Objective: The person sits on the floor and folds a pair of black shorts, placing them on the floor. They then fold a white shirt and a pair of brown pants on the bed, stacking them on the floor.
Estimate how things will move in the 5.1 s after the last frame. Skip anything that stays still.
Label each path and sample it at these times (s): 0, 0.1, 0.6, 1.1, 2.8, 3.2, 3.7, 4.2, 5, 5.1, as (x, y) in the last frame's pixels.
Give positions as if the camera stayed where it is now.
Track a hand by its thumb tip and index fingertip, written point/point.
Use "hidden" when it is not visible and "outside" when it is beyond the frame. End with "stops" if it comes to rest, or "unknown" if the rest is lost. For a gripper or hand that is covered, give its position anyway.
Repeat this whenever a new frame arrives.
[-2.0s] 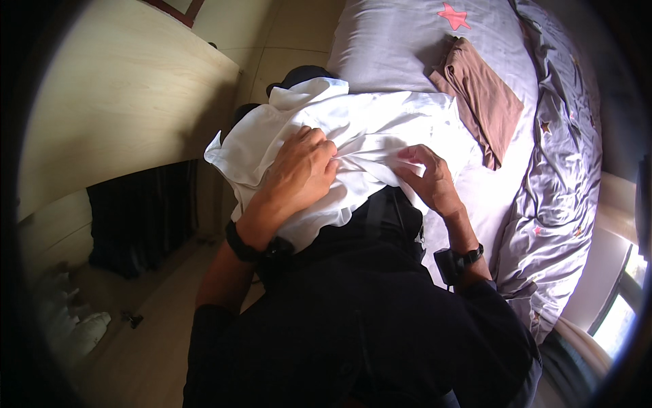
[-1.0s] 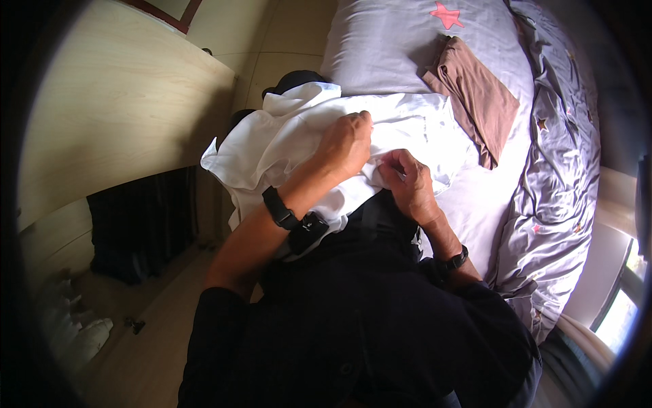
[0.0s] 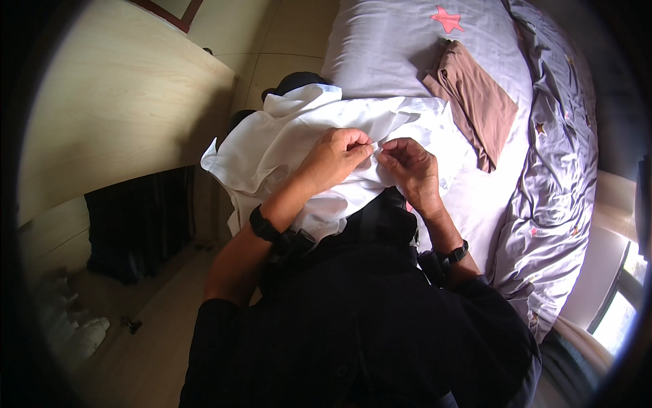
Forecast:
white short-sleeved shirt: (359, 171) (359, 172) (360, 175) (361, 178) (314, 146) (310, 148) (308, 148) (306, 146) (338, 163) (338, 163)
left hand: (370, 149)/(368, 151) (370, 149)/(369, 151) (373, 153)/(373, 152) (372, 157)/(374, 152) (369, 154)/(372, 147) (372, 150)/(374, 147) (369, 148)/(370, 144) (368, 151)/(375, 145) (248, 143)/(250, 131) (215, 151)/(220, 143)
right hand: (381, 156)/(383, 148) (381, 156)/(384, 150) (381, 156)/(385, 146) (380, 163)/(381, 139) (382, 165)/(386, 158) (379, 167)/(386, 156) (383, 162)/(393, 158) (391, 167)/(403, 163) (467, 149)/(468, 147) (491, 145)/(496, 149)

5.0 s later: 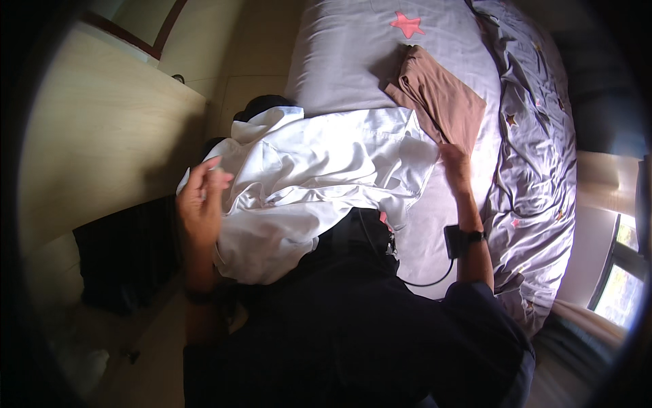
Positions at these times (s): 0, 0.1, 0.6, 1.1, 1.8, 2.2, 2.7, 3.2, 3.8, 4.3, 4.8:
white short-sleeved shirt: (316, 178) (316, 178) (316, 178) (312, 179) (285, 186) (269, 176) (288, 160) (282, 163) (300, 123) (289, 25) outside
folded brown pants: (440, 100) (443, 104) (445, 106) (491, 210) stops
left hand: (216, 172)/(218, 160) (188, 181)/(192, 173) (186, 223)/(194, 225) (210, 215)/(214, 215) (214, 230)/(218, 229) (184, 216)/(184, 211) (220, 201)/(205, 186) (184, 183)/(162, 163) (162, 157)/(129, 99) unknown
right hand: (437, 153)/(439, 151) (463, 145)/(469, 148) (480, 147)/(487, 150) (509, 212)/(514, 215) (213, 157)/(201, 144) (196, 145)/(186, 139) (222, 121)/(197, 104) (232, 169)/(184, 116) (263, 68)/(248, 27) unknown

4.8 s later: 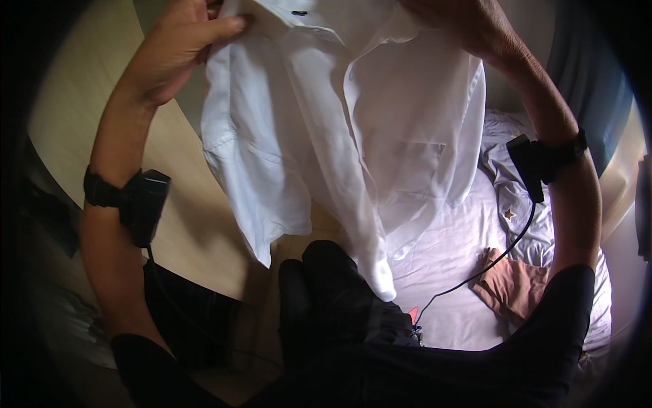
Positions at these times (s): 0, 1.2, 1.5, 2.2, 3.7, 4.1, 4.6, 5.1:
white short-sleeved shirt: (346, 133) (420, 161) (429, 165) (417, 216) (423, 216) (419, 222) stops

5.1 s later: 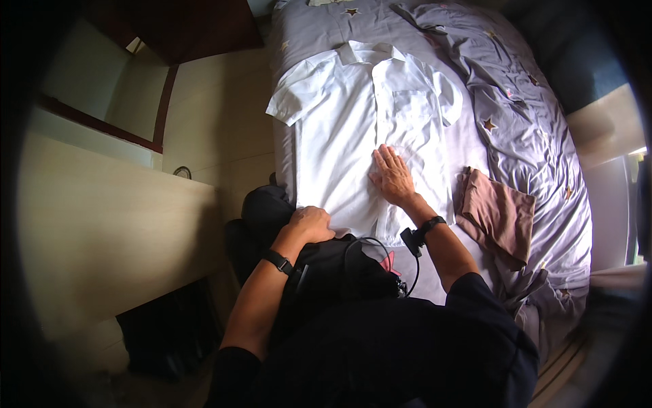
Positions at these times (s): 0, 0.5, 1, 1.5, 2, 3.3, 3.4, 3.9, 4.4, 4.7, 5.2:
white short-sleeved shirt: (372, 141) (373, 141) (373, 135) (374, 134) (373, 129) (361, 137) (362, 138) (362, 125) (362, 133) (358, 134) (361, 124)
left hand: (331, 235)/(324, 227) (334, 233)/(324, 230) (334, 231)/(324, 228) (337, 230)/(327, 228) (337, 229)/(328, 226) (342, 226)/(333, 223) stops
right hand: (374, 174)/(379, 149) (407, 208)/(408, 188) (463, 114)/(460, 115) (457, 102)/(456, 108) (463, 77)/(469, 68) (378, 106)/(382, 88) (357, 100)/(353, 81) (284, 126)/(281, 112) (347, 77)/(349, 80) (342, 90)/(348, 71) (298, 106)/(306, 85)

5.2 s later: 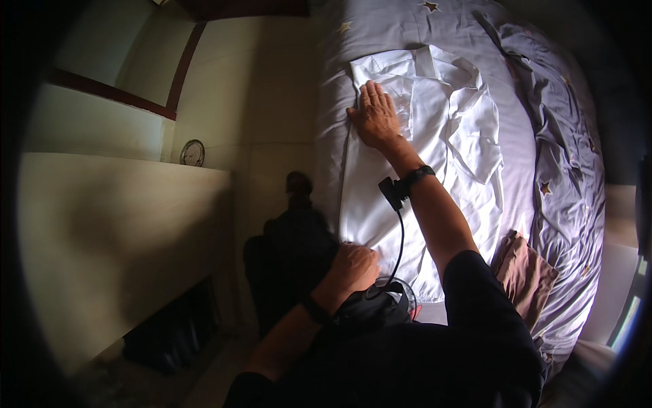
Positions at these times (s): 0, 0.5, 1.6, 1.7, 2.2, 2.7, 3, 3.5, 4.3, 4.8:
white short-sleeved shirt: (426, 158) (433, 172) (435, 192) (435, 191) (435, 185) (430, 180) (432, 179) (437, 197) (442, 251) (444, 195)
left hand: (377, 267)/(369, 262) (374, 267)/(367, 258) (357, 252)/(359, 248) (358, 257)/(359, 246) (355, 255)/(362, 239) (363, 263)/(368, 238) (362, 243)/(369, 233) (358, 261)/(358, 263) (363, 320)/(360, 315) (371, 135)/(368, 110)
right hand: (350, 110)/(364, 85) (383, 182)/(386, 152) (456, 279)/(455, 260) (459, 278)/(455, 259) (477, 256)/(475, 251) (482, 226)/(484, 230) (484, 229)/(485, 231) (470, 271)/(464, 263) (475, 317)/(455, 312) (515, 154)/(515, 139)

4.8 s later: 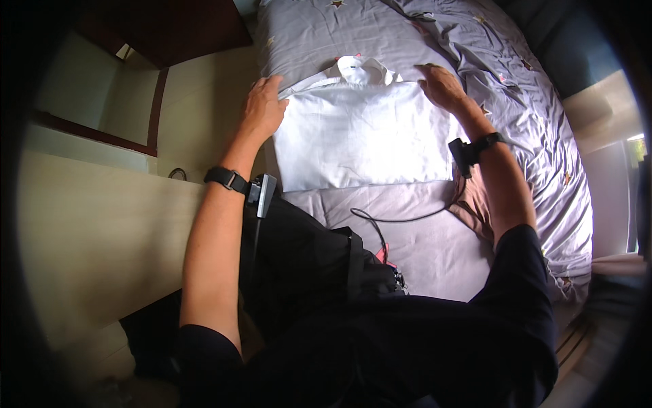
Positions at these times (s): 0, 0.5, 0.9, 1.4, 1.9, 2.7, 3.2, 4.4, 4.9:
white short-sleeved shirt: (365, 133) (357, 136) (359, 134) (356, 137) (355, 135) (312, 136) (277, 144) (154, 269) (155, 257)
left hand: (286, 102)/(281, 87) (292, 153)/(276, 156) (296, 140)/(283, 146) (302, 121)/(294, 124) (301, 118)/(301, 121) (240, 161)/(243, 162) (205, 201)/(202, 197) (146, 322)/(133, 333) (154, 258)/(141, 266)
right hand: (422, 84)/(418, 72) (425, 135)/(443, 126) (416, 115)/(430, 111) (410, 109)/(412, 103) (399, 103)/(398, 103) (384, 90)/(378, 87) (337, 85)/(329, 82) (147, 226)/(119, 211) (238, 224)/(211, 222)

